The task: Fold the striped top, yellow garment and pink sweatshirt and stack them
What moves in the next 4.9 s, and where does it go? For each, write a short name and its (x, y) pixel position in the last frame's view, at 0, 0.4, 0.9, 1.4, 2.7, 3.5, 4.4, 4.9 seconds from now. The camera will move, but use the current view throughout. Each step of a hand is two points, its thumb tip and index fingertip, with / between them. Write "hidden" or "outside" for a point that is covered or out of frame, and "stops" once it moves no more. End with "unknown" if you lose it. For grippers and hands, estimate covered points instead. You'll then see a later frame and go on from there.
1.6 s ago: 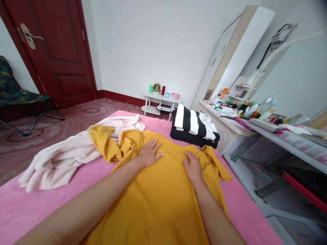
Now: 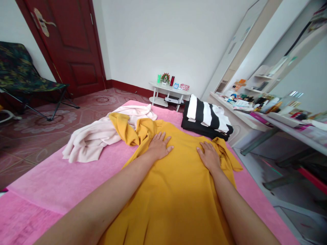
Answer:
yellow long-sleeved top: (175, 180) (175, 180) (175, 180) (178, 177) (163, 175) (169, 176) (168, 178) (181, 183)
left hand: (173, 146)/(170, 137) (173, 146)/(170, 137) (173, 146)/(170, 137) (166, 131)/(163, 121) (134, 131)/(134, 126) (130, 86)/(133, 81) (118, 188)/(115, 184) (141, 206)/(141, 203)
right hand: (199, 148)/(201, 143) (199, 147)/(201, 143) (202, 147)/(204, 143) (209, 151)/(210, 145) (183, 150)/(183, 144) (184, 151)/(182, 146) (177, 139)/(179, 132) (194, 131)/(196, 133)

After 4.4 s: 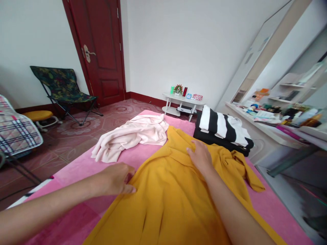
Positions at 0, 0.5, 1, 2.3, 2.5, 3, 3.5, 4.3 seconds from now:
yellow long-sleeved top: (179, 187) (190, 190) (202, 188) (200, 198) (202, 200) (201, 199) (202, 201) (201, 198)
left hand: (133, 190)/(129, 186) (153, 208)/(153, 206) outside/(200, 243) (196, 171)/(191, 155) (196, 172)/(194, 157) (195, 173)/(197, 163) (195, 167)/(195, 159) (186, 152)/(188, 150)
right hand: (188, 149)/(191, 143) (207, 143)/(209, 145) (214, 155)/(218, 152) (218, 161)/(217, 161) (221, 180)/(225, 177) (249, 189)/(255, 196) (266, 142)/(263, 139) outside

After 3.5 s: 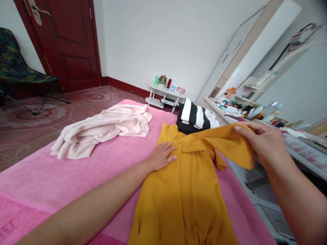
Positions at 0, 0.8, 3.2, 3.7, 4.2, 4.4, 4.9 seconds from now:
yellow long-sleeved top: (180, 185) (178, 181) (181, 167) (181, 178) (182, 162) stops
left hand: (175, 155)/(176, 148) (168, 142)/(170, 140) (172, 137)/(173, 131) (170, 157)/(174, 146) (176, 162)/(177, 154) (180, 166)/(181, 153) (181, 166)/(179, 152)
right hand: (233, 131)/(231, 129) (182, 230)/(180, 221) unknown

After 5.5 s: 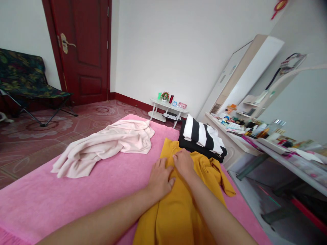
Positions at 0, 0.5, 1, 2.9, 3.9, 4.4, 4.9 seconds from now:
yellow long-sleeved top: (181, 194) (173, 193) (152, 185) (169, 203) (169, 191) (168, 197) hidden
left hand: (174, 178)/(173, 169) (167, 183)/(171, 177) (146, 164)/(151, 161) outside (170, 146)/(170, 145) (175, 175)/(175, 165) (176, 174)/(175, 168)

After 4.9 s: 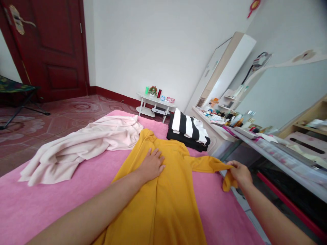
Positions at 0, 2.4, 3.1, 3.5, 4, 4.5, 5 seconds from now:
yellow long-sleeved top: hidden hidden (140, 186) (138, 199) (135, 198) (135, 196) (135, 200)

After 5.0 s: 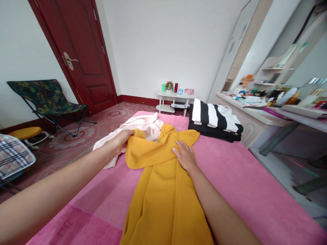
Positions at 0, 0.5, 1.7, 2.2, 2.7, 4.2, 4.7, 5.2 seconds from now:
yellow long-sleeved top: (163, 185) (172, 190) (174, 179) (174, 176) (173, 182) (177, 164) (179, 152) (189, 166)
left hand: (139, 130)/(141, 134) (172, 214)/(178, 194) (184, 161)/(189, 153) (184, 157)/(189, 159) (184, 154)/(179, 142) (163, 141)/(160, 144) (172, 126)/(166, 116) (160, 171)/(176, 167)
right hand: (174, 148)/(177, 141) (184, 145)/(179, 146) (193, 142)/(190, 142) (191, 132)/(189, 130) (186, 145)/(181, 137) (195, 150)/(198, 148) (199, 132)/(200, 130) (220, 188)/(208, 175)

